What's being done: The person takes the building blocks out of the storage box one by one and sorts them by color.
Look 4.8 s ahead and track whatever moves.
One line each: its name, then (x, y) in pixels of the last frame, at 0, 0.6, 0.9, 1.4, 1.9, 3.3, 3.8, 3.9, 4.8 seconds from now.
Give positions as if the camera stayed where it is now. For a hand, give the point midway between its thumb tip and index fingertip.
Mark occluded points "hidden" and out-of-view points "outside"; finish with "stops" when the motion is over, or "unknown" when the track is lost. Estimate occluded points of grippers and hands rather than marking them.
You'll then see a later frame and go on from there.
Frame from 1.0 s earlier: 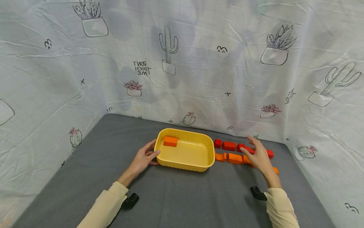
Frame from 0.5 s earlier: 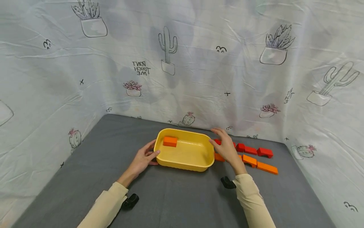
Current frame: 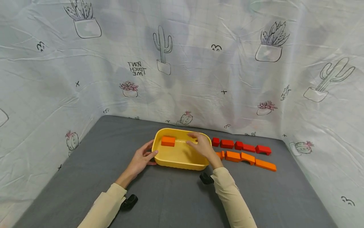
orange rectangular block: (168, 141) (169, 141) (169, 143) (170, 141) (177, 144) (235, 141) (269, 153) (272, 155) (288, 171)
right hand: (185, 139) (169, 144) (170, 147) (170, 143) (175, 144) (239, 138) (273, 150) (275, 153) (292, 169)

